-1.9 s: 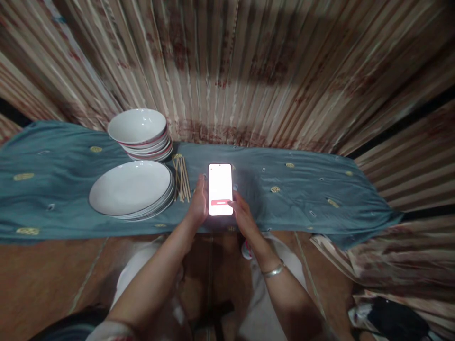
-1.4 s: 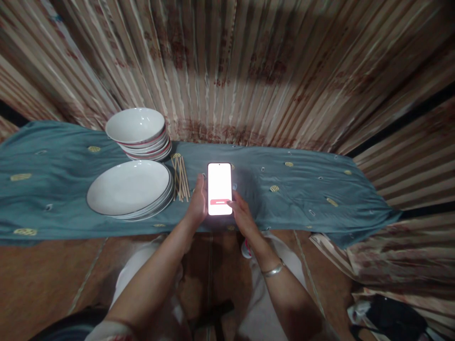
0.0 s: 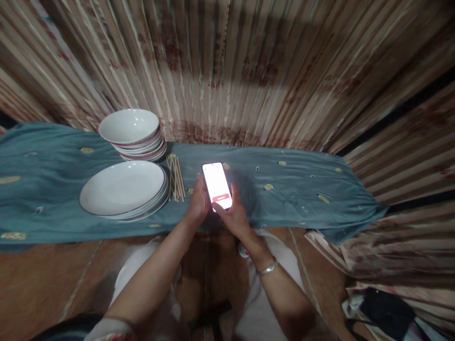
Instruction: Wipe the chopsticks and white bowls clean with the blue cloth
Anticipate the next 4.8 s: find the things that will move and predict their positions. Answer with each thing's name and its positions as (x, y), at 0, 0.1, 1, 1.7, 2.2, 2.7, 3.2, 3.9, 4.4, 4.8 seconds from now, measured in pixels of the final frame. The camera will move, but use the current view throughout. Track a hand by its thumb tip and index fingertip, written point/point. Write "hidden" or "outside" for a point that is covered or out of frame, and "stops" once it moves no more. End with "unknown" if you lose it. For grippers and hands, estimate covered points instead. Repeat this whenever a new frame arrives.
smartphone: (217, 187) (218, 186) (264, 187) (329, 191) (346, 193) stops
left hand: (200, 175)/(217, 171) (202, 175)/(218, 172) (224, 188)/(230, 190) (227, 194)/(224, 191) (217, 195)/(215, 190) (212, 197)/(212, 189) (197, 199)/(197, 190) (188, 203)/(189, 188) (183, 203)/(183, 184) (183, 205)/(183, 185)
right hand: (213, 203)/(231, 183) (211, 206)/(231, 183) (259, 202)/(278, 181) (321, 201)/(346, 195) (334, 201)/(358, 199) (315, 188)/(333, 180) (219, 192)/(213, 186) (189, 189)/(185, 187) (182, 190)/(183, 189) (183, 189)/(184, 188)

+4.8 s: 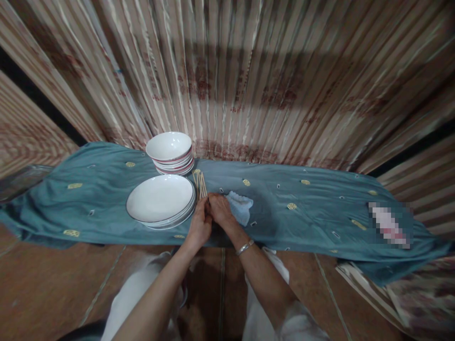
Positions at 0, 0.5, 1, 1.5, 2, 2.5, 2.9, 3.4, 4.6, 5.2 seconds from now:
light blue cloth: (240, 207) (240, 207) (240, 207) (249, 207) (259, 194) (261, 196) (255, 197) (249, 194) (234, 187) (244, 191)
pair of wooden chopsticks: (204, 190) (204, 188) (227, 178) (242, 182) (244, 185) (239, 183) (237, 188) (234, 194) (227, 211) (231, 208)
left hand: (207, 217)/(208, 197) (209, 217)/(210, 197) (223, 210)/(221, 197) (234, 207)/(233, 205) (238, 198)/(237, 193) (243, 200)/(241, 200) (241, 203)/(239, 204) (235, 196)/(233, 200) (222, 186)/(220, 189) (231, 192)/(227, 195)
right hand: (208, 201)/(208, 201) (210, 203)/(209, 202) (226, 191)/(226, 189) (241, 200)/(241, 198) (243, 201)/(243, 202) (241, 200)/(242, 201) (238, 205)/(239, 208) (236, 211)/(235, 213) (230, 236)/(229, 241) (231, 228)/(230, 233)

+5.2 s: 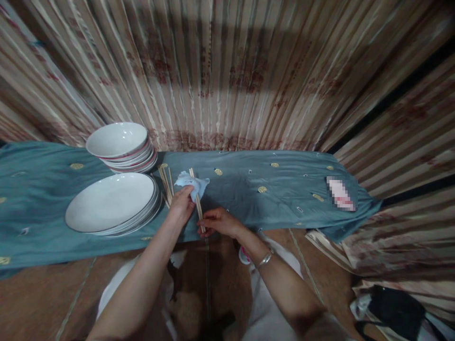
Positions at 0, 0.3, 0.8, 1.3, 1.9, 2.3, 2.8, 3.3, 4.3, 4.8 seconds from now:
light blue cloth: (193, 185) (198, 188) (201, 189) (200, 189) (190, 183) (190, 182) (198, 187) (195, 186) (191, 183) (197, 187)
pair of wooden chopsticks: (198, 202) (201, 192) (203, 187) (203, 189) (195, 206) (194, 209) (200, 200) (206, 189) (197, 210) (200, 203)
left hand: (196, 186)/(193, 189) (203, 189)/(200, 193) (206, 191)/(203, 192) (205, 191)/(202, 193) (195, 184)/(191, 186) (195, 184)/(192, 186) (201, 191)/(199, 193) unknown
right hand: (197, 223)/(200, 228) (200, 213)/(205, 216) (206, 202)/(206, 209) (203, 210)/(202, 214) (191, 232)/(195, 236) (190, 235)/(196, 238) (194, 224)/(200, 229) (202, 212)/(206, 217) (195, 238)/(200, 242) (196, 226)/(202, 231)

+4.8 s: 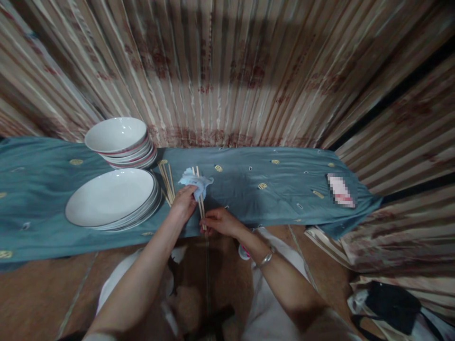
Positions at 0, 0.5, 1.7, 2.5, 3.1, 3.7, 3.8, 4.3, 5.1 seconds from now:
light blue cloth: (196, 183) hidden (222, 208) (223, 215) (218, 206) (221, 215) (221, 215) (219, 219) (215, 210)
pair of wooden chopsticks: (200, 199) (206, 187) (227, 198) (234, 191) (217, 208) (232, 193) (233, 192) (233, 192) (215, 210)
right hand: (196, 222)/(202, 227) (202, 209)/(207, 215) (229, 182)/(226, 185) (233, 176)/(233, 180) (219, 191)/(216, 191) (231, 179)/(231, 182) (233, 178)/(233, 181) (233, 176)/(234, 179) (215, 193)/(211, 192)

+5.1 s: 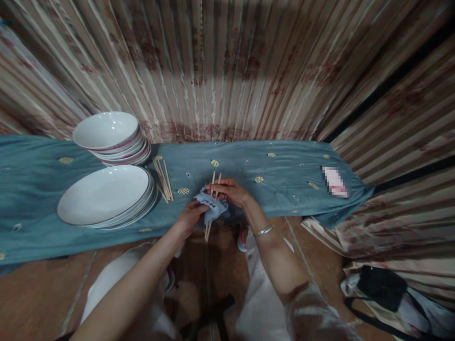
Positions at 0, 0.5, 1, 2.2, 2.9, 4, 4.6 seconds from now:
light blue cloth: (212, 205) (215, 208) (217, 215) (210, 200) (187, 184) (185, 179) (196, 183)
pair of wooden chopsticks: (212, 205) (217, 197) (227, 188) (211, 200) (183, 181) (206, 199) (250, 171)
left hand: (215, 206)/(214, 203) (218, 212)/(216, 211) (218, 219)/(217, 219) (213, 202)/(211, 199) (193, 185)/(188, 188) (191, 179)/(187, 180) (201, 183)/(195, 184)
right hand: (211, 187)/(208, 187) (214, 179)/(214, 182) (224, 172)/(225, 176) (207, 180)/(207, 182) (192, 205)/(196, 210) (223, 220)/(227, 223) (253, 191)/(255, 198)

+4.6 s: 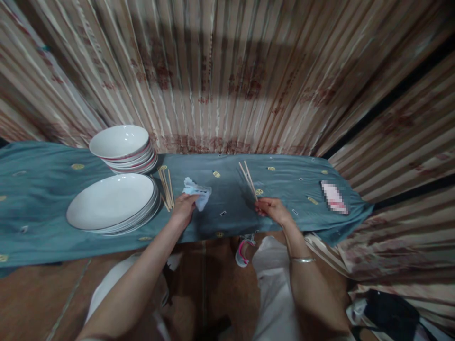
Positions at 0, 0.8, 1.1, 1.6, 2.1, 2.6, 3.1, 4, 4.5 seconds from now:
light blue cloth: (198, 193) (200, 196) (200, 197) (200, 200) (195, 207) (180, 216) (178, 219) (182, 216) (191, 207)
pair of wooden chopsticks: (250, 184) (276, 181) stops
pair of wooden chopsticks: hidden hidden hidden hidden hidden (169, 189) (169, 189) (178, 189) (204, 185)
left hand: (203, 193)/(198, 194) (205, 199)/(201, 200) (205, 199)/(201, 199) (205, 201)/(202, 201) (198, 208)/(196, 209) (184, 216)/(183, 215) (181, 219)/(179, 220) (185, 218)/(184, 216) (191, 211)/(185, 214)
right hand: (253, 204)/(255, 210) (279, 189)/(283, 190) (281, 188)/(282, 190) (281, 189)/(282, 191) (225, 195)/(225, 196) (180, 200)/(178, 200) (174, 202)/(176, 201) (190, 200)/(190, 200) (212, 201)/(210, 199)

